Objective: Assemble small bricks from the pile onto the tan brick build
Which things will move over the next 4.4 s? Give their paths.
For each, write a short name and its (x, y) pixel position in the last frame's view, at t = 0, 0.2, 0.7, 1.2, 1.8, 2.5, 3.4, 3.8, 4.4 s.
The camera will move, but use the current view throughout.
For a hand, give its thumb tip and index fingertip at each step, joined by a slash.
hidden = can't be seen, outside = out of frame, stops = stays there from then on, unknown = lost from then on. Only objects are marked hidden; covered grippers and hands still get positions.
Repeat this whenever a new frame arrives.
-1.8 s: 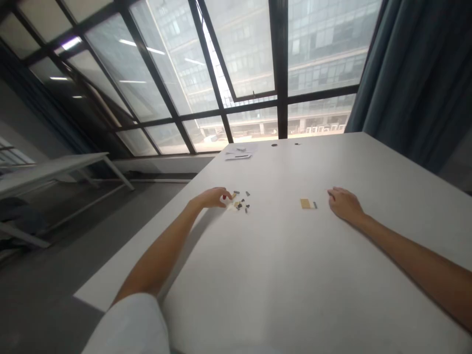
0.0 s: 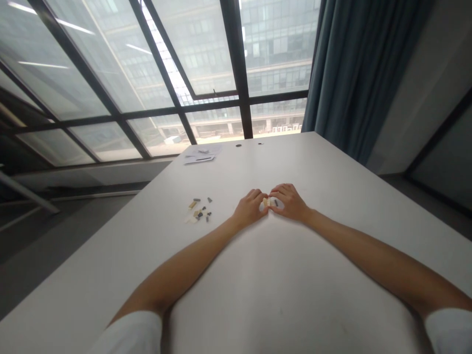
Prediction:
small white brick: (268, 202) (269, 202) (270, 203) (270, 203) (270, 203) (269, 203) (271, 202) (281, 197) (279, 201)
left hand: (267, 206)/(269, 200) (267, 206)/(269, 200) (268, 207)/(268, 201) (268, 207)/(268, 200) (268, 207)/(269, 201) (269, 207)/(269, 200) (268, 206)/(268, 200) (261, 199)/(263, 198) (260, 199)/(264, 199)
right hand: (271, 205)/(269, 198) (271, 204)/(270, 199) (274, 206)/(271, 200) (273, 206)/(270, 200) (273, 206)/(271, 201) (273, 206)/(271, 201) (274, 205)/(273, 200) (283, 199)/(282, 195) (282, 204)/(281, 199)

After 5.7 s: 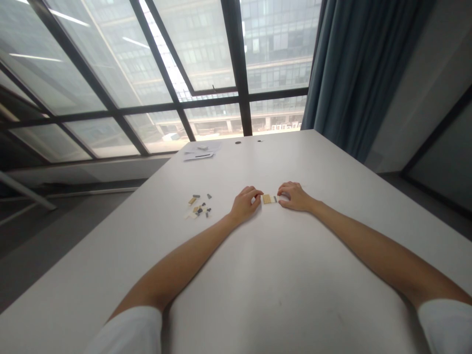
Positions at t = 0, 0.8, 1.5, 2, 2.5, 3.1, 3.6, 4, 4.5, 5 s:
left hand: (258, 196)/(263, 196) (259, 196)/(263, 197) (254, 194)/(258, 196) (255, 197)/(256, 201) (255, 197)/(257, 202) (248, 190)/(250, 192) (210, 190)/(207, 186) (210, 203)/(207, 198) stops
right hand: (280, 201)/(279, 197) (280, 201)/(279, 197) (293, 187)/(288, 182) (292, 189)/(288, 187) stops

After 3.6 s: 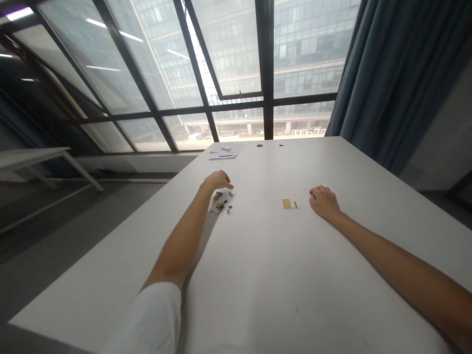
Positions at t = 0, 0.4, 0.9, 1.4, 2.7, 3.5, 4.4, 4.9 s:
small gray brick: (231, 194) (230, 196) (230, 196) (231, 195) (286, 202) stops
left hand: (231, 188)/(228, 184) (230, 200)/(227, 195) (230, 199)/(227, 195) (231, 198)/(229, 194) (283, 209)/(283, 199) (284, 206)/(283, 205) stops
right hand: (313, 196)/(310, 194) (313, 196)/(310, 194) (314, 196)/(310, 194) (313, 196)/(310, 194) (288, 207)/(286, 201) (290, 206)/(290, 200) stops

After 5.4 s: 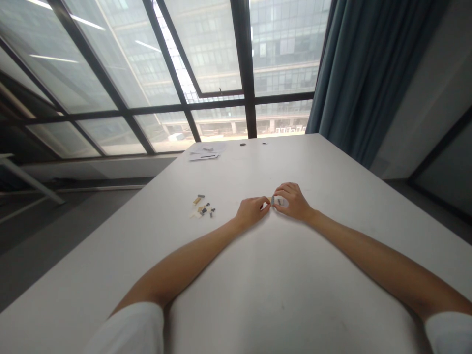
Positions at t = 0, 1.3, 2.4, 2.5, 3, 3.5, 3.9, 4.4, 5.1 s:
small gray brick: (273, 201) (285, 200) stops
left hand: (269, 206)/(268, 205) (258, 199)/(259, 200) (259, 200)/(259, 200) (258, 200)/(259, 201) (258, 200)/(258, 201) (258, 200)/(259, 201) (258, 201)/(259, 201) stops
right hand: (275, 203)/(274, 198) (289, 203)/(287, 200) (288, 203)/(285, 201) (287, 203)/(285, 200) (287, 203)/(284, 200) (287, 203)/(284, 200) (287, 203)/(284, 200) (292, 190)/(286, 183) (298, 190)/(294, 186)

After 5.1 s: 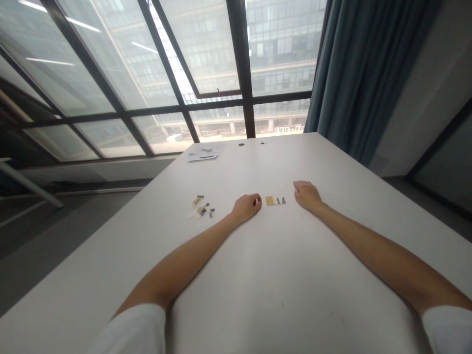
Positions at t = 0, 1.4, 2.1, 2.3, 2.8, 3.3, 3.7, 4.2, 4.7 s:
small tan brick: (195, 202) (195, 202) (195, 202) (195, 202) (197, 203) (207, 201) (210, 198) (214, 200) (239, 197)
left hand: (260, 203)/(260, 204) (259, 202)/(260, 203) (240, 186)/(241, 187) (215, 193)/(214, 191) (196, 208)/(198, 204) (206, 205)/(206, 199) (210, 201)/(208, 195) (214, 203)/(212, 198) (239, 198)/(237, 195)

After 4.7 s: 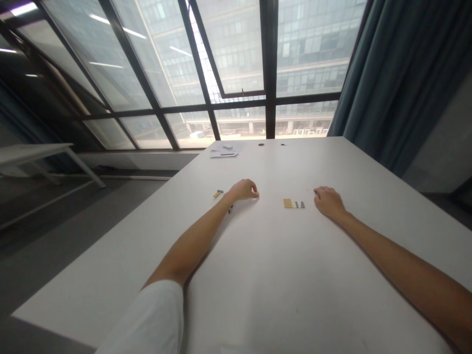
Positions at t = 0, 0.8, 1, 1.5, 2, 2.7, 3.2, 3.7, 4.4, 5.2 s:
small tan brick: (257, 196) (261, 194) (262, 194) (262, 194) (262, 194) (281, 197) (289, 201) stops
left hand: (256, 196)/(255, 193) (262, 196)/(259, 194) (262, 195)/(259, 194) (263, 194)/(260, 193) (263, 194)/(260, 194) (279, 200)/(278, 196) (285, 206)/(286, 201) (287, 208)/(287, 203) stops
right hand: (318, 195)/(314, 191) (317, 195)/(313, 191) (317, 195)/(313, 191) (317, 195)/(313, 191) (317, 195)/(313, 192) (317, 191)/(314, 187) (295, 206)/(290, 201) (292, 207)/(290, 203) stops

